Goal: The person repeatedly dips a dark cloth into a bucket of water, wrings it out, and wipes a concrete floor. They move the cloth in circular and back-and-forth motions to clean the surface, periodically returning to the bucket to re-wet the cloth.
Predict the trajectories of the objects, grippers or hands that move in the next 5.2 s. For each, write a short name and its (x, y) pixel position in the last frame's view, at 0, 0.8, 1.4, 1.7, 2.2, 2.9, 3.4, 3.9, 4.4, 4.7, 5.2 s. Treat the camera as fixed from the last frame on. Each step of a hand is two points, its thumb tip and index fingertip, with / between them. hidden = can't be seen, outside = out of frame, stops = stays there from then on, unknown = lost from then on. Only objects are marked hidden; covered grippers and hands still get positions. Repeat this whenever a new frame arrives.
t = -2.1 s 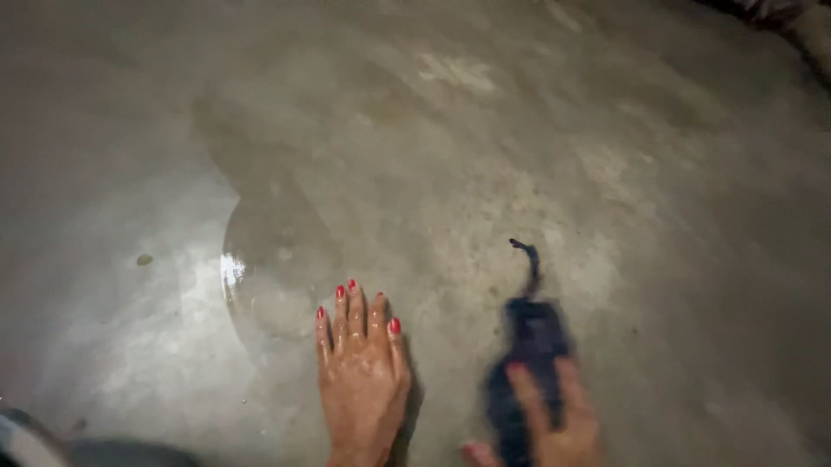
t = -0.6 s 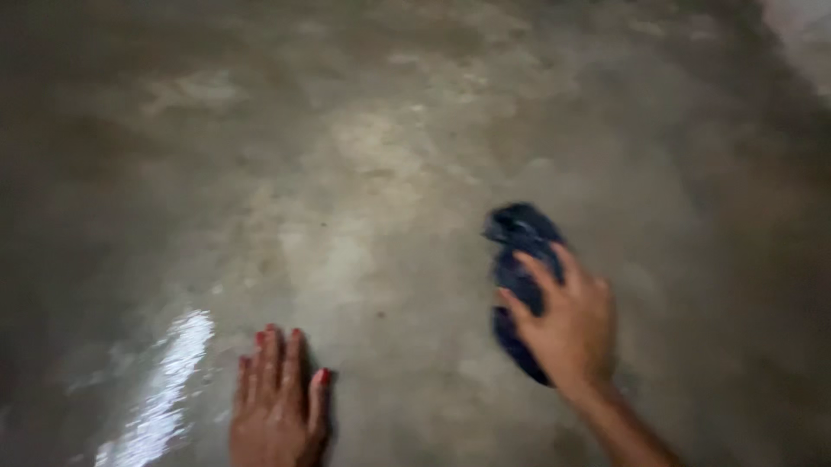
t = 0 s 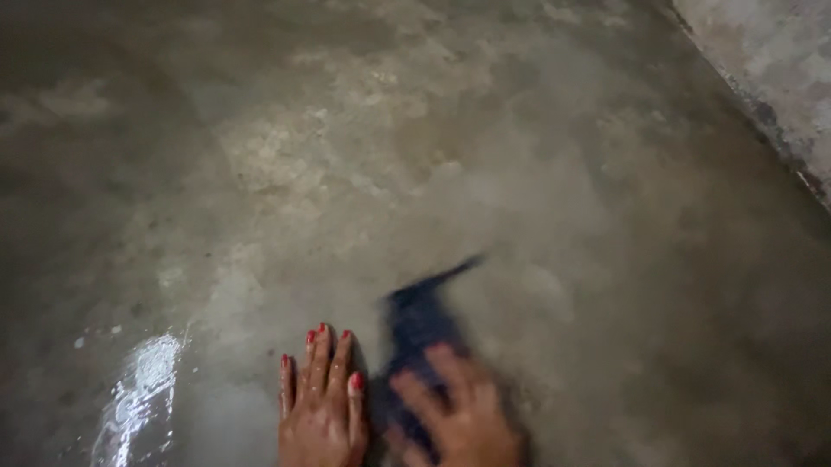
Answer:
dark navy cloth: (423, 357) (685, 281) (562, 307) (614, 328) outside (793, 335) outside outside (784, 261) (690, 291) outside
left hand: (354, 379)/(338, 337) (325, 360)/(304, 321) (418, 358)/(372, 317) (459, 350)/(420, 315) (725, 285)/(675, 232) (693, 294)/(670, 255) (710, 304)/(690, 260) (634, 276)/(612, 240) (633, 282)/(609, 247) (626, 283)/(607, 247) (634, 281)/(620, 244)
right hand: (413, 426)/(414, 379) (656, 299)/(685, 258) (530, 361)/(551, 313) (608, 390)/(620, 330) outside (783, 388)/(809, 329) outside outside (728, 273)/(781, 249) (665, 325)/(684, 276) outside

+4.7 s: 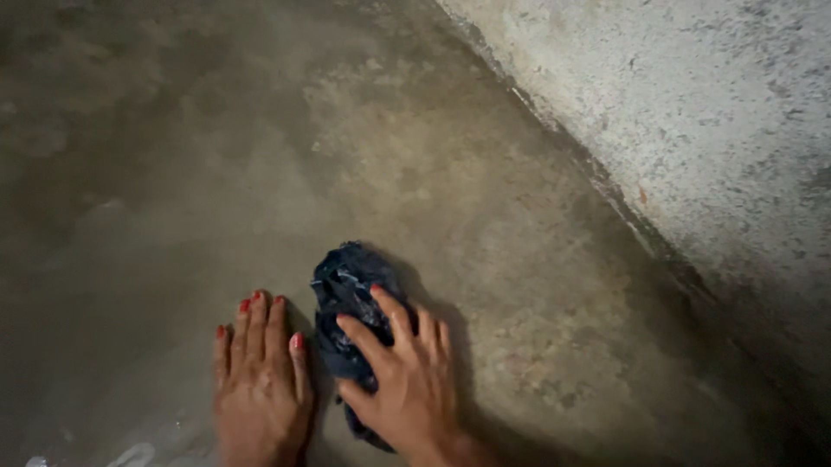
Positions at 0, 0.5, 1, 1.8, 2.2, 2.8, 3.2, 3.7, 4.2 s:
dark navy cloth: (356, 322) (565, 245) (571, 224) (557, 194) (312, 220) (498, 209) (183, 295) (373, 328) (91, 365)
left hand: (296, 335)/(273, 296) (302, 330)/(282, 289) (323, 330)/(282, 284) (265, 312)/(224, 267) (212, 337)/(173, 299) (118, 395)/(80, 340) (52, 456)/(7, 412) outside outside
right hand: (341, 372)/(339, 311) (542, 266)/(568, 223) (537, 224)/(572, 192) (527, 201)/(556, 163) (303, 263)/(303, 207) (470, 220)/(492, 177) (177, 346)/(169, 284) (364, 359)/(360, 307) (89, 421)/(67, 358)

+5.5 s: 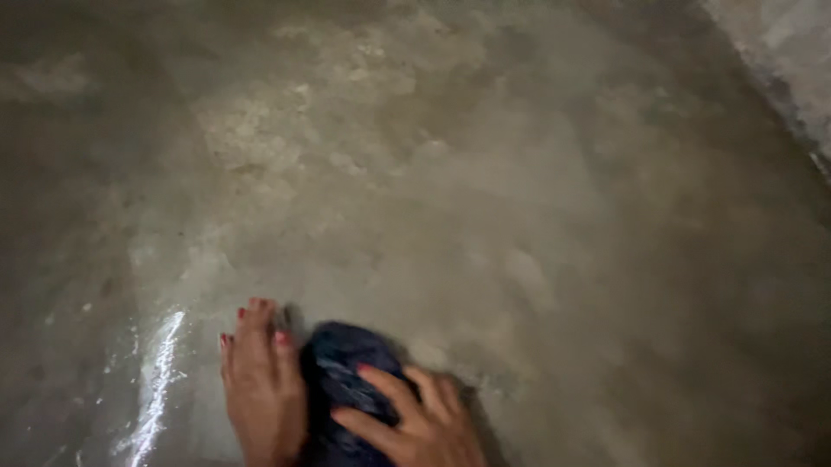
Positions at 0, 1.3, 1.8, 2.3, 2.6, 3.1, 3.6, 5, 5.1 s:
dark navy cloth: (353, 396) (526, 343) (551, 360) (289, 441) (521, 374) (161, 445) outside hidden hidden
left hand: (288, 334)/(273, 303) (319, 356)/(322, 306) (159, 450)/(133, 396) (175, 464)/(155, 413) outside/(124, 435) outside/(76, 435) unknown
right hand: (377, 439)/(342, 404) (517, 405)/(518, 334) (534, 400)/(551, 357) outside/(270, 428) (498, 376)/(523, 342) outside/(158, 424) unknown

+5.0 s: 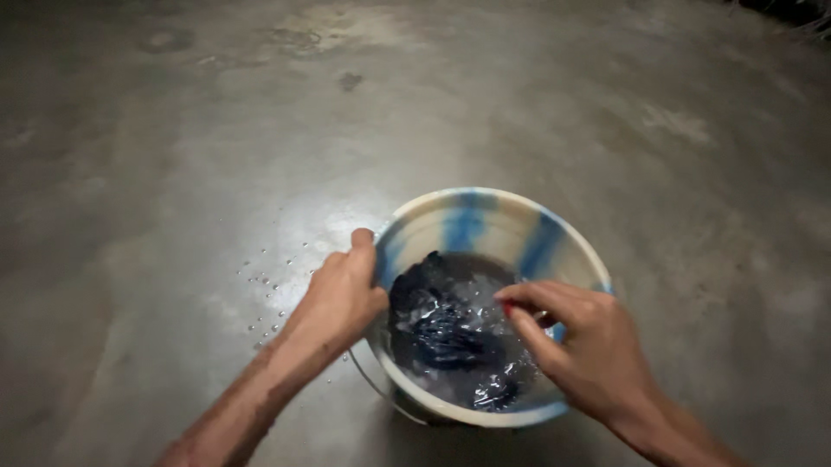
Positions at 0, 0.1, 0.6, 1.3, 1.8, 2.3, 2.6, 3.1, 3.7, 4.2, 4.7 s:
dark navy cloth: (441, 330) (441, 330) (441, 330) (189, 347) (138, 336) (138, 346) (13, 268) (38, 263) (80, 268) (81, 223) (127, 252)
white and blue striped bucket: (487, 309) (448, 306) (220, 292) (137, 311) stops
left hand: (366, 290)/(364, 254) (330, 282)/(329, 245) (50, 306)/(54, 267) (197, 352)/(211, 330) (160, 336)/(192, 306) (165, 324)/(196, 278) outside/(17, 155) outside (65, 242)/(7, 182) outside outside/(87, 202)
right hand: (514, 312)/(498, 293) (470, 310)/(456, 293) (222, 315)/(213, 308) (173, 320)/(167, 312) (166, 298)/(166, 277) (166, 293)/(160, 253) (138, 297)/(165, 208) (129, 270)/(158, 256) (88, 155)/(125, 174) (129, 193)/(92, 223) (159, 191)/(109, 213)

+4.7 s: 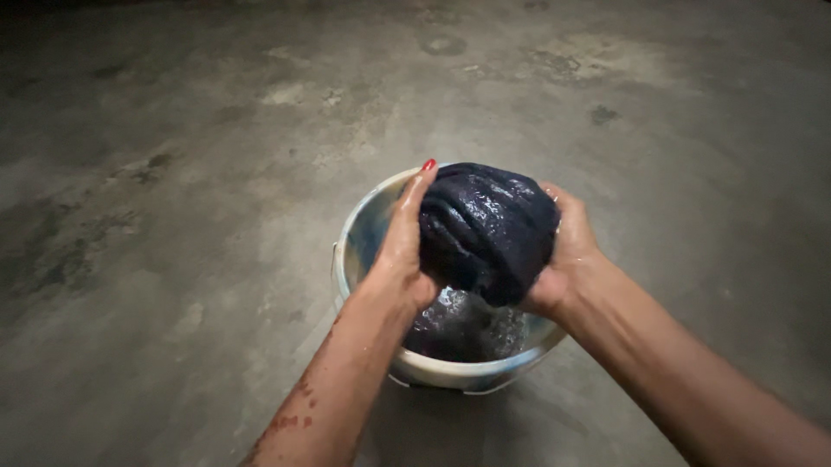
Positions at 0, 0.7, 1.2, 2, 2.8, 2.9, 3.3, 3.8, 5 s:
dark navy cloth: (487, 231) (479, 220) (469, 252) (563, 236) outside outside outside outside outside
left hand: (426, 162)/(458, 179) (451, 164)/(449, 159) (462, 209)/(488, 231) (590, 178)/(583, 198) outside outside outside (739, 331)/(710, 299) (694, 271)/(670, 234)
right hand: (526, 185)/(476, 193) (501, 168)/(464, 186) (465, 210)/(476, 212) (585, 233)/(605, 213) outside outside outside outside (826, 273)/outside

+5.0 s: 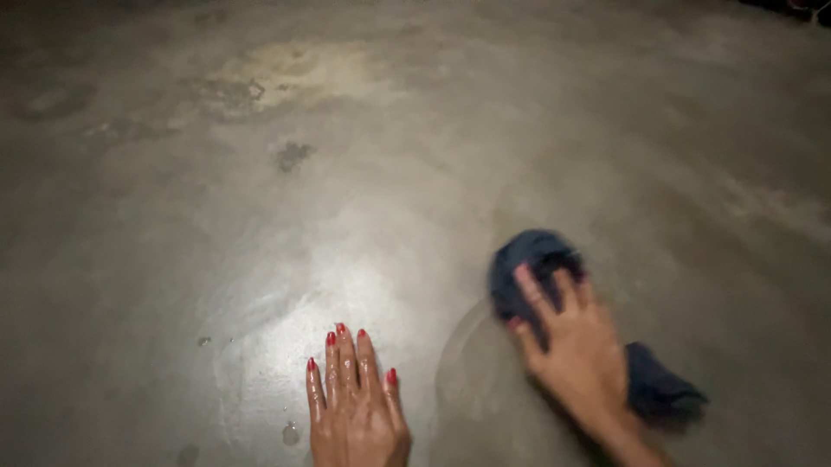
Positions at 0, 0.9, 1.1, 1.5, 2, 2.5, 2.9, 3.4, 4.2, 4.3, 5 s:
dark navy cloth: (565, 311) (624, 269) (587, 230) (406, 306) (587, 297) (413, 267) (367, 431) (401, 272) (341, 427) (363, 367) (686, 397)
left hand: (386, 372)/(354, 325) (406, 345)/(357, 315) (411, 350)/(363, 321) (339, 341)/(298, 314) (310, 352)/(264, 325) (321, 357)/(278, 328) (199, 394)/(188, 353) (246, 368)/(234, 329) (176, 408)/(176, 368) (199, 408)/(190, 368) (394, 421)/(332, 374)
right hand: (515, 327)/(521, 268) (598, 260)/(610, 223) (558, 228)/(566, 195) (396, 339)/(375, 294) (561, 303)/(567, 260) (394, 291)/(382, 252) outside/(347, 451) (390, 289)/(377, 252) (336, 464)/(312, 417) (354, 398)/(334, 344) (664, 407)/(677, 362)

